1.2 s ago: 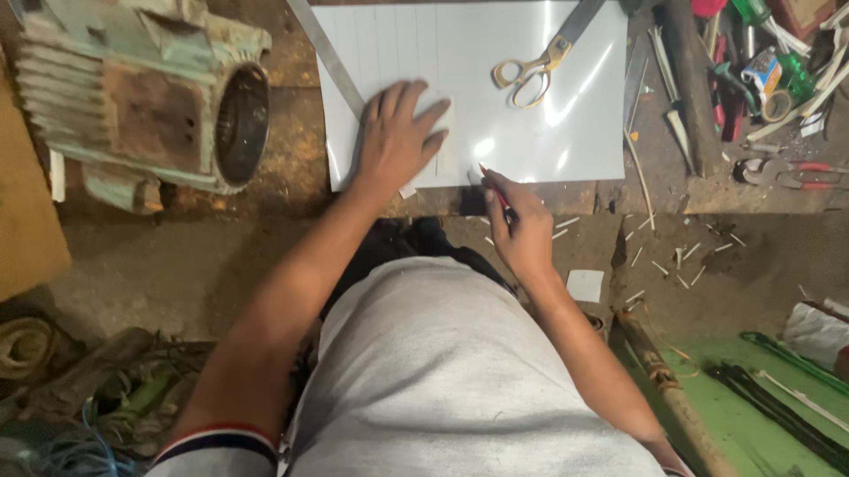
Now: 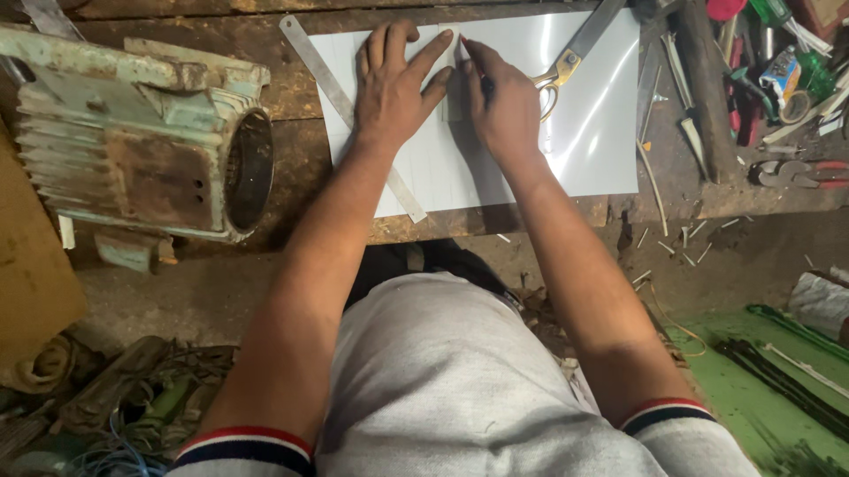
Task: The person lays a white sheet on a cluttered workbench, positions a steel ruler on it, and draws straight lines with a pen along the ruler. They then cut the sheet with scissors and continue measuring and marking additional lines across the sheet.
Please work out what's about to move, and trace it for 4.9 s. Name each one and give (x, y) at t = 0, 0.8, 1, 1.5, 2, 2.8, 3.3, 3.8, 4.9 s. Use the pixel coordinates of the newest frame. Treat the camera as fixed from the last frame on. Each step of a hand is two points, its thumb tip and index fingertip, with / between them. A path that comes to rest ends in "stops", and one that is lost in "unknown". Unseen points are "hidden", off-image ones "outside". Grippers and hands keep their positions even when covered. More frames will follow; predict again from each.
steel ruler: (353, 119) (376, 142) (428, 143) (396, 151) (429, 140) (429, 139) (430, 141) (428, 132) (425, 127)
red pen: (471, 62) (500, 157) (500, 155) (470, 154) (485, 147) (488, 142) (488, 144) (495, 179) (443, 60)
small white template strip: (450, 72) (489, 150) stops
left hand: (446, 77)/(449, 36) (396, 137)/(369, 82) (439, 147)/(423, 82) (407, 144)/(376, 82) (435, 140)/(405, 53) (423, 165)/(401, 52) (424, 168)/(401, 53) (425, 169)/(402, 54) (434, 173)/(410, 63)
right hand: (470, 66)/(469, 41) (486, 187)/(486, 165) (482, 186)/(483, 166) (451, 185)/(458, 159) (444, 213)/(477, 150) (444, 213)/(475, 149) (445, 213)/(475, 149) (490, 185)/(488, 164) (432, 55)/(431, 36)

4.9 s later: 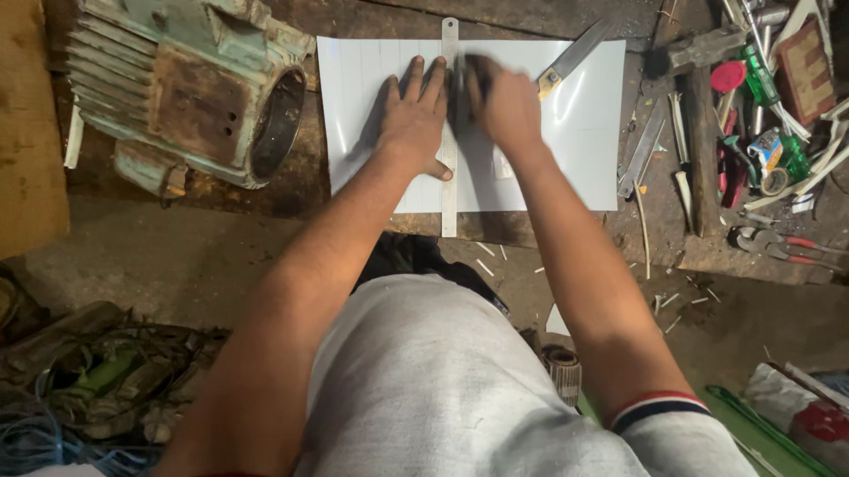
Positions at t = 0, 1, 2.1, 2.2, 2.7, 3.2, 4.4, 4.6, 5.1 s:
steel ruler: (450, 126) (409, 124) (409, 124) (409, 124) (409, 124) (409, 124) (409, 124) (409, 124) (466, 142)
red pen: (475, 77) (476, 234) (491, 229) (487, 225) (494, 246) (518, 228) (489, 70) (477, 98) (500, 191)
small white template strip: (503, 154) (466, 228) (464, 231) (464, 230) (461, 227) (467, 82) (467, 81) (468, 84) (517, 152)
left hand: (444, 181)/(442, 76) (453, 229)/(460, 199) (458, 238)/(464, 201) (454, 240)/(462, 201) (456, 238)/(465, 200) (462, 94)/(464, 53) (461, 101)/(466, 56) (438, 98)/(451, 58) (464, 149)/(463, 84)
right hand: (466, 70)/(468, 53) (466, 261)/(467, 245) (485, 225)/(487, 207) (482, 222)/(484, 206) (485, 234)/(481, 222) (511, 226)/(511, 207) (486, 80)/(487, 53) (465, 134)/(467, 99) (472, 224)/(487, 190)

